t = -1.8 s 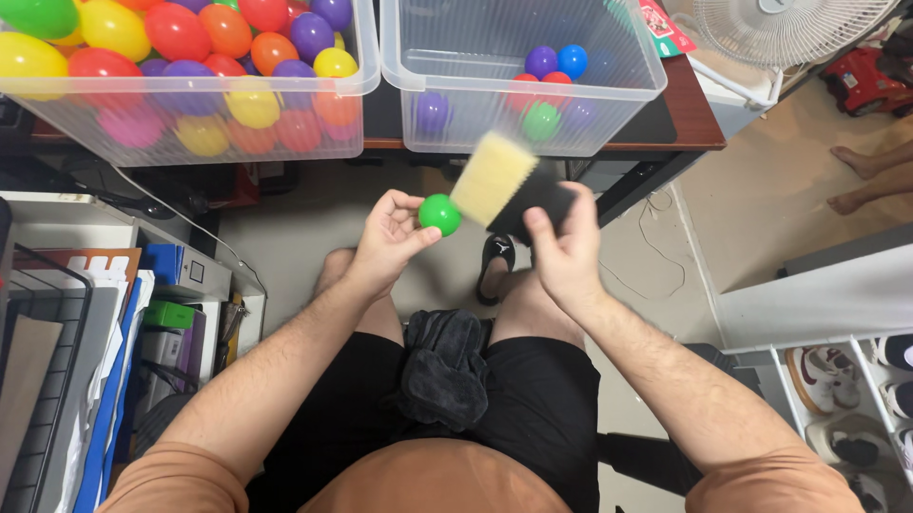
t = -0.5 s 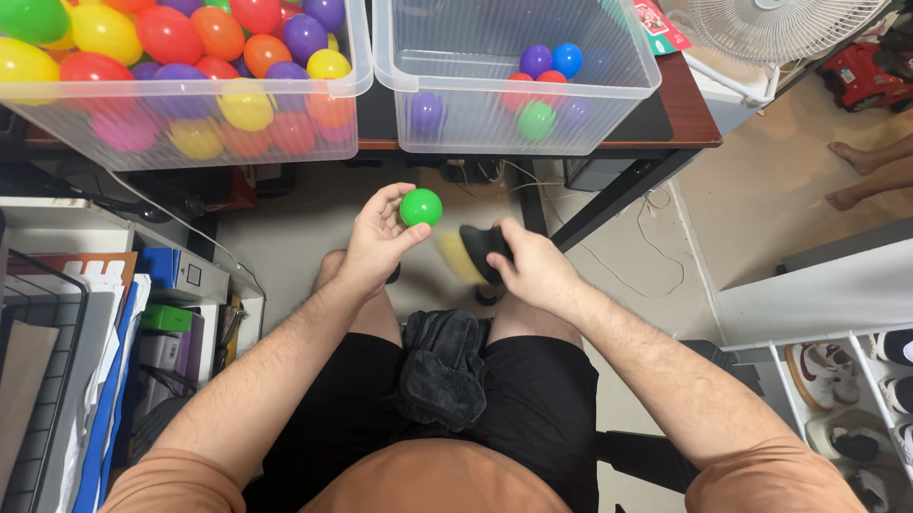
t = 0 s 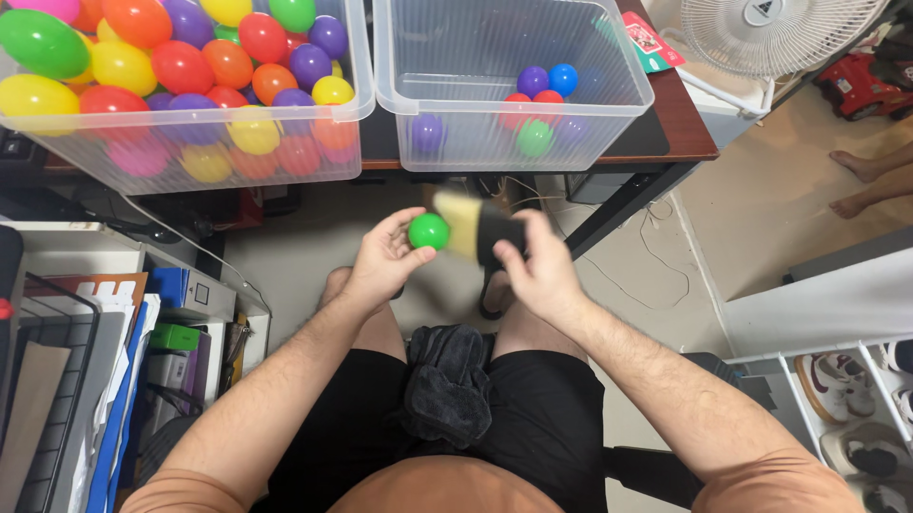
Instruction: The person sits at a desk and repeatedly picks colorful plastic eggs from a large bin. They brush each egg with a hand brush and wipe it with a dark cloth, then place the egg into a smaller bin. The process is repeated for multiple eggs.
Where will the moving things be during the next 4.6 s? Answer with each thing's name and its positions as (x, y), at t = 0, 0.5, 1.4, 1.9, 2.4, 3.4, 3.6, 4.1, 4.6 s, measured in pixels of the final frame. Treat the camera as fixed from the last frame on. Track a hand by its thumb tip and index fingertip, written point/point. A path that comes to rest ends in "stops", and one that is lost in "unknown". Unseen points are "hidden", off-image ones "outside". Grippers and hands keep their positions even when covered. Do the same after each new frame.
black hand brush with yellow bristles: (479, 229) (479, 247) (484, 231) (478, 228) (483, 285) (476, 246) (491, 223) (474, 251) (536, 245)
right hand: (502, 248)/(515, 224) (491, 259)/(503, 230) (504, 250)/(516, 229) (500, 251)/(512, 226) (493, 286)/(497, 258) (496, 260)/(504, 230) (510, 243)/(524, 219) (489, 266)/(499, 236) (545, 249)/(558, 227)

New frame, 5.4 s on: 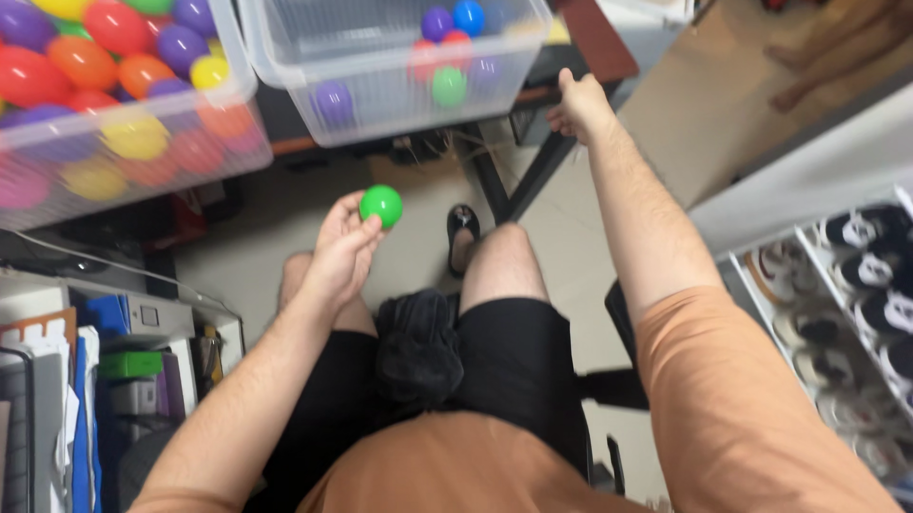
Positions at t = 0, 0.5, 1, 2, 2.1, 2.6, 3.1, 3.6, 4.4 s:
green plastic ball: (379, 207) (374, 197) (366, 195) (401, 227) (396, 228) (411, 239) (425, 239) (425, 243) (425, 236)
dark gray cloth: (419, 346) (419, 346) (416, 331) (415, 277) (408, 276) (420, 285) (424, 287) (446, 268) (441, 277)
left hand: (375, 219)/(372, 196) (368, 208)/(363, 185) (357, 203)/(355, 181) (414, 249)/(395, 211) (417, 251)/(395, 217) (423, 260)/(412, 228) (416, 236)/(425, 228) (439, 268)/(422, 229) (433, 267)/(415, 226)
right hand: (564, 74)/(565, 90) (430, 279)/(453, 270) (419, 274)/(426, 274) (435, 220)/(418, 218) (437, 219)/(417, 216) (432, 229)/(422, 236) (439, 211)/(441, 202) (444, 202)/(436, 216) (447, 212)/(429, 232)

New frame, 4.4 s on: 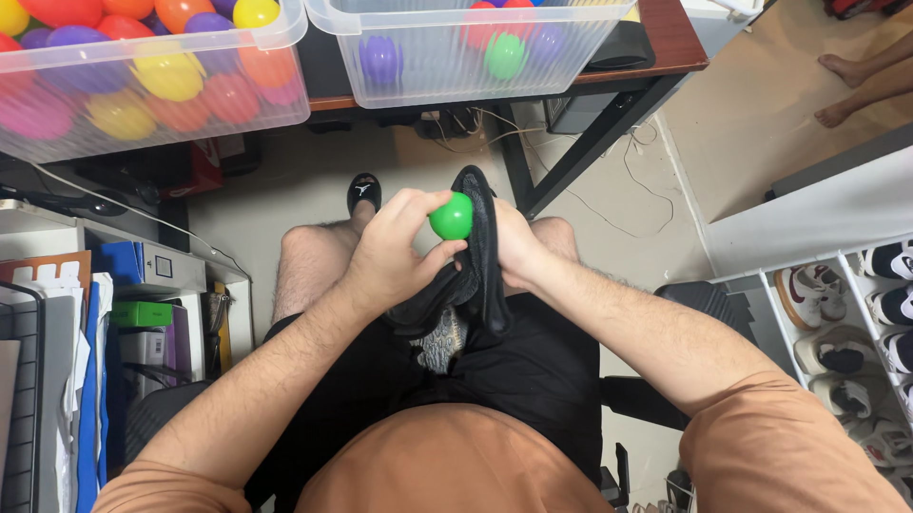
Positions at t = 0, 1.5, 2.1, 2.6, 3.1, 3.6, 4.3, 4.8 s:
left hand: (456, 249)/(443, 204) (456, 251)/(448, 210) (465, 253)/(452, 207) (443, 227)/(446, 233) (453, 247)/(440, 210) (467, 254)/(442, 213) (464, 251)/(447, 207) (456, 237)/(442, 225)

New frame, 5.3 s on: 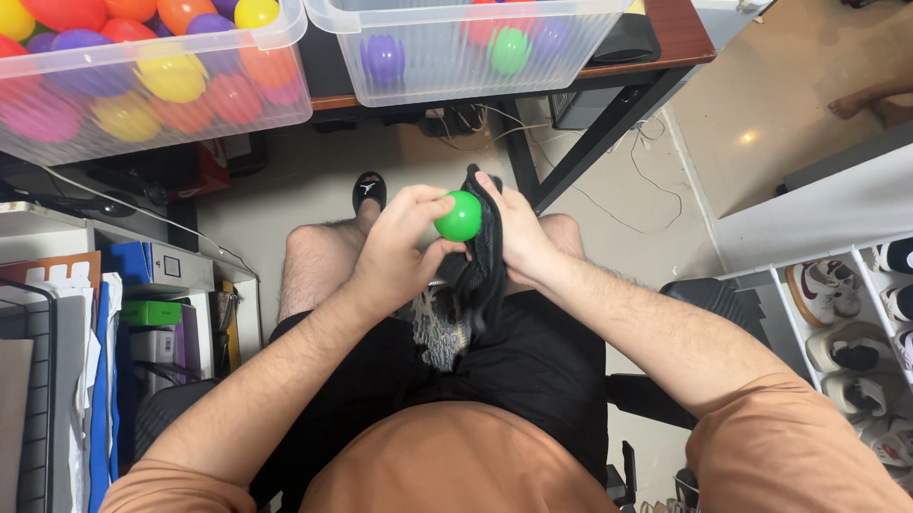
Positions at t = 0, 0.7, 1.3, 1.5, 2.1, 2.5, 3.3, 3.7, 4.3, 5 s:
green plastic ball: (458, 215) (444, 189) (459, 36) stops
black hand brush with yellow bristles: (625, 34) (625, 34) (625, 34) (625, 34) (625, 34) (625, 34) (566, 58) (485, 153) (491, 164) (487, 156)
dark gray cloth: (481, 259) (459, 281) (448, 304) (434, 306) (419, 340) (437, 331) stops
red plastic ball: (66, 13) (66, 13) (66, 13) (102, 7) outside outside (413, 164) (417, 185) (422, 187) (415, 187)
left hand: (458, 242)/(448, 204) (459, 214)/(433, 164) outside outside outside (389, 11)/outside (424, 189)/(402, 141) (423, 206)/(408, 163) (427, 211)/(412, 164) (427, 214)/(404, 165)
right hand: (482, 175)/(463, 199) (468, 197)/(448, 221) (459, 210)/(437, 257) (443, 220)/(425, 247) (459, 351)/(465, 341) (580, 109)/(591, 118) (600, 78)/(622, 48) (499, 149)/(503, 127) (510, 151)/(510, 128) (511, 153)/(510, 135)

